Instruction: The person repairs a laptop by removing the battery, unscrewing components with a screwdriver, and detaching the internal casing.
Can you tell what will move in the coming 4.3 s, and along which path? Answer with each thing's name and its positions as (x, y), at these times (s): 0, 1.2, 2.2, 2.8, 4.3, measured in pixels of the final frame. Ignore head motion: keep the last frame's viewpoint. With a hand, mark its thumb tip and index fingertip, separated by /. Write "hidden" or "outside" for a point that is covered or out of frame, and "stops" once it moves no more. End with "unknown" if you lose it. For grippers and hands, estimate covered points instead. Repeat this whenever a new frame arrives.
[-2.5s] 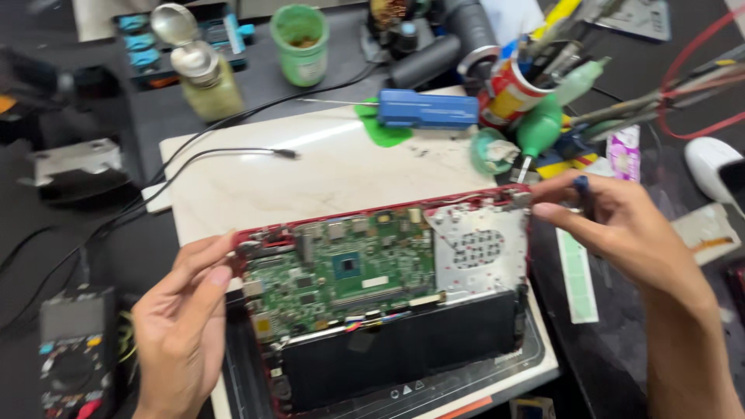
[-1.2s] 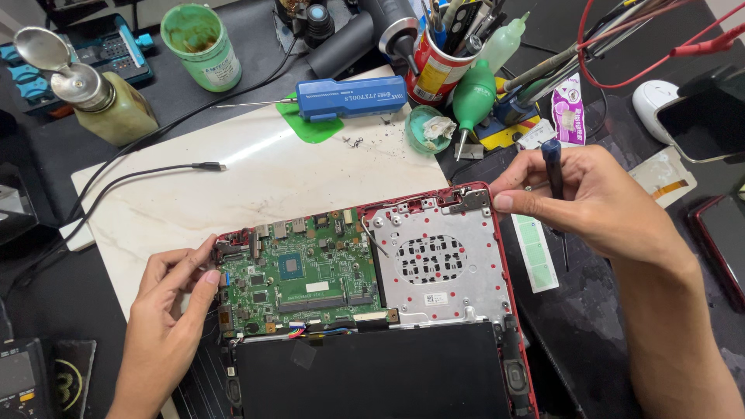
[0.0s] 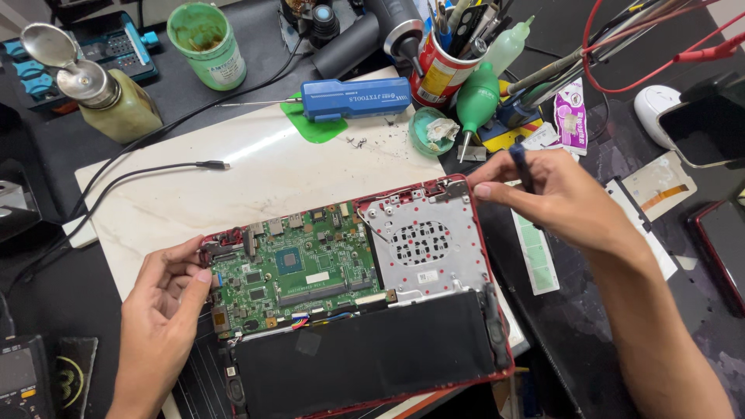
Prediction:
red laptop with exposed motherboard: (355, 303) (344, 315) stops
black and blue precision screwdriver: (526, 180) (535, 159) (476, 236) (475, 242) (479, 275)
left hand: (206, 273)/(205, 243) (293, 267)/(268, 213) (407, 304)/(401, 278) (412, 304)/(407, 290) (398, 287)/(398, 261)
right hand: (481, 192)/(472, 188) (515, 177)/(500, 142) (502, 227)/(515, 214) (502, 228)/(512, 222) (473, 277)/(515, 271)

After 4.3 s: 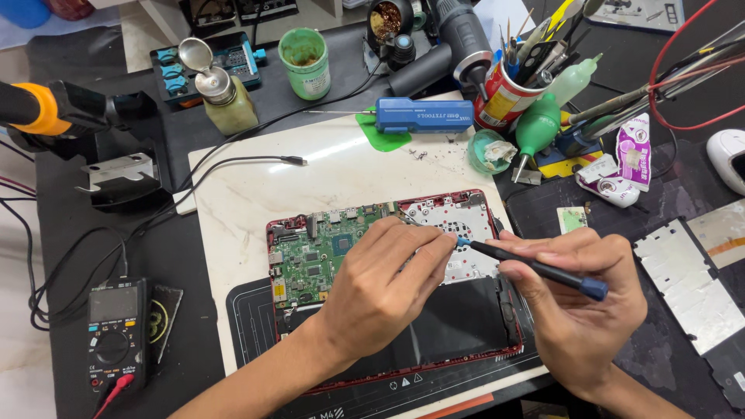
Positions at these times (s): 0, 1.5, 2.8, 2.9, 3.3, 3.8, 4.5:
red laptop with exposed motherboard: (391, 291) (391, 291) (391, 291) (391, 291) (391, 291) (376, 294) (382, 293)
black and blue precision screwdriver: (518, 261) (567, 224) (546, 222) (535, 212) (439, 209) (283, 207) (287, 217)
left hand: (442, 263)/(446, 236) (419, 232)/(409, 232) (415, 242)/(414, 241) (414, 253)/(412, 243) (303, 243)/(295, 215) (235, 264)/(235, 233) (240, 265)/(249, 239)
right hand: (512, 263)/(553, 260) (585, 225)/(615, 222) (566, 222)/(591, 205) (556, 216)/(585, 179) (440, 214)/(470, 172) (260, 219)/(238, 191) (234, 239)/(255, 185)

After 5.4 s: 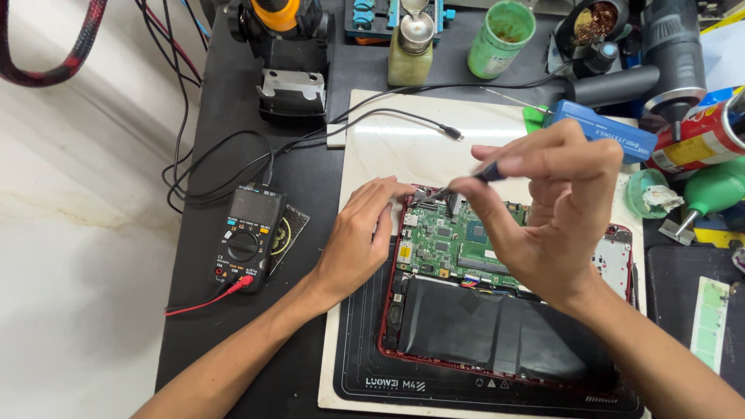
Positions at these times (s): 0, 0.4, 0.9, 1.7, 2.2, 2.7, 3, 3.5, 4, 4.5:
black and blue precision screwdriver: (468, 182) (456, 175) (452, 180) (477, 168) (477, 175) stops
left hand: (386, 209)/(407, 192) (386, 210)/(407, 192) (386, 208)/(407, 187) (394, 201)/(406, 180) (400, 186)/(413, 169) (415, 152)/(423, 141) (414, 178)/(434, 155) (409, 178)/(428, 152) (408, 176)/(426, 161) (451, 207)/(480, 201)
right hand: (461, 182)/(521, 146) (477, 187)/(507, 161) (458, 191)/(500, 154) (532, 192)/(529, 165) (669, 270)/(675, 256) (642, 271)/(646, 259) (628, 280)/(635, 268) (626, 283)/(633, 274) (665, 267)/(661, 252) (673, 285)/(674, 272)

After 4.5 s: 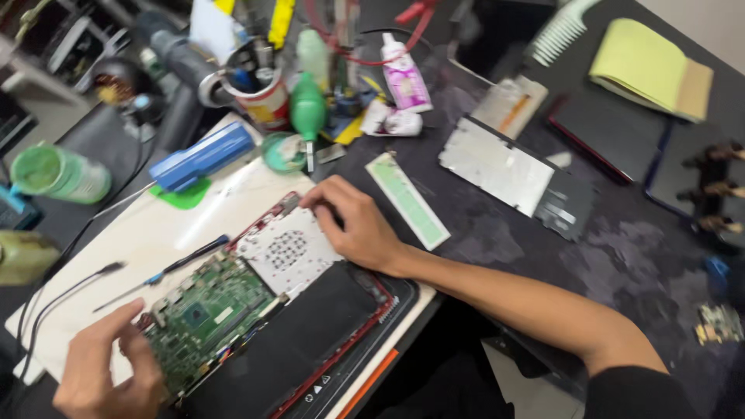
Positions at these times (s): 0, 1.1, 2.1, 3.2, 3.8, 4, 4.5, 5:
black laptop bottom cover: hidden outside outside (458, 261) (328, 221) (306, 200) (327, 220) (328, 221)
left hand: (130, 328)/(138, 305) (637, 301)/(656, 292) outside (328, 280)/(325, 258) (179, 289)/(188, 254) (187, 255)/(180, 216) (159, 239)/(223, 202) (130, 266)/(213, 207)
right hand: (320, 209)/(309, 204) outside outside (574, 219)/(547, 195) (454, 195)/(428, 168) (442, 191)/(428, 167) (420, 188)/(403, 169) (412, 188)/(399, 172)

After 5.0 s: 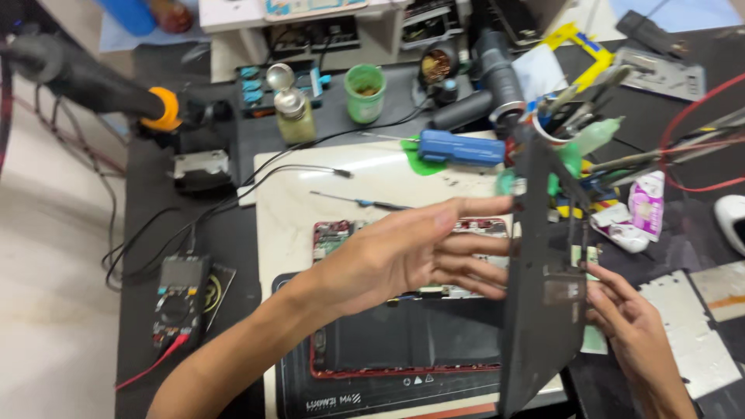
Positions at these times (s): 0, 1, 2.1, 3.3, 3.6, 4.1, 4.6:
black laptop bottom cover: (545, 274) (557, 234) (637, 360) (647, 327) stops
left hand: (451, 210)/(510, 205) (439, 180)/(506, 186) (531, 253)/(547, 244) (490, 252)/(500, 239) (322, 229)/(326, 222) (326, 240)/(320, 226) (366, 240)/(344, 211)
right hand: (593, 292)/(584, 267) (604, 278)/(584, 263) outside unknown

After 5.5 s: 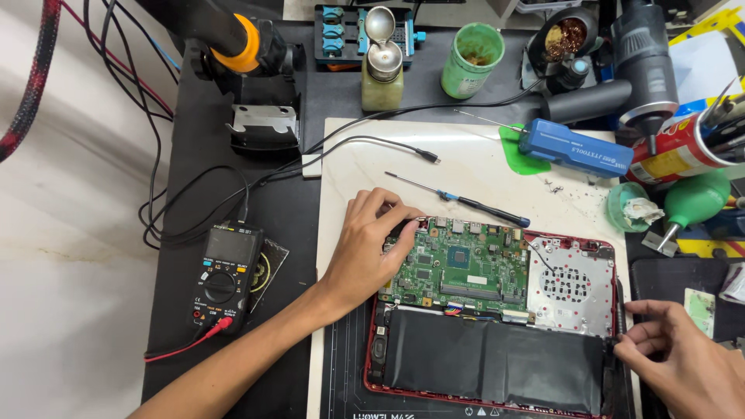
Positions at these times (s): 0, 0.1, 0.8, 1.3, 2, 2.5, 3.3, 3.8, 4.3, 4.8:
red laptop with exposed motherboard: (495, 320) (495, 320) (495, 320) (499, 330) (423, 320) (450, 342) stops
thin metal pry tool: (620, 312) (620, 312) (620, 312) (614, 329) (656, 363) (687, 389) (679, 357) (674, 353) (668, 352) (669, 358)
left hand: (415, 228)/(420, 217) (416, 229)/(421, 218) (398, 310)/(388, 255) (410, 266)/(412, 245) (487, 194)/(484, 182) (565, 282)/(542, 253) (575, 334)/(580, 296) (569, 323)/(568, 308) (569, 317)/(580, 312) (598, 306)/(612, 296)
right hand: (615, 342)/(635, 310) (616, 343)/(636, 312) (643, 341)/(642, 326) (620, 372)/(610, 358) unknown

